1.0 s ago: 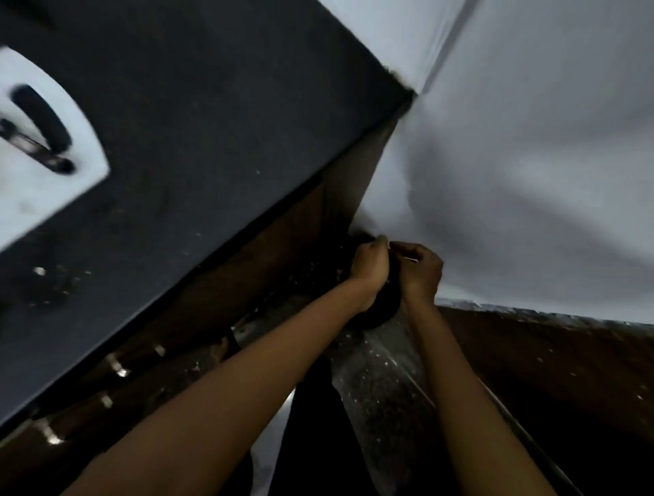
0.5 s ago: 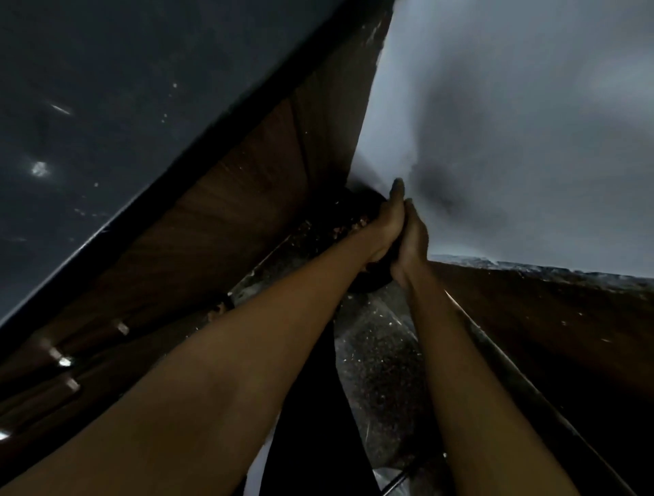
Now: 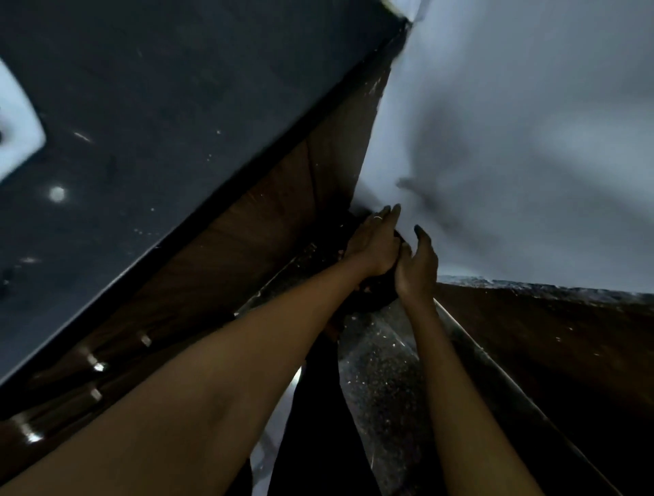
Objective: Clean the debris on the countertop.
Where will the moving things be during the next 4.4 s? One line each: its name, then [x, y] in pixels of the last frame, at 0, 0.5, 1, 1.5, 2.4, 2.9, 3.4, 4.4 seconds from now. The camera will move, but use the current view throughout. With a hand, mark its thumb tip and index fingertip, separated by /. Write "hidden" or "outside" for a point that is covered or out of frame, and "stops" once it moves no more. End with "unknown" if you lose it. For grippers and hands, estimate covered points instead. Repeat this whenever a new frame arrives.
left hand: [395, 237]/[395, 203] [344, 169]/[357, 100] outside outside outside outside outside outside
right hand: [408, 242]/[418, 226] [355, 170]/[373, 119] outside outside outside outside outside outside

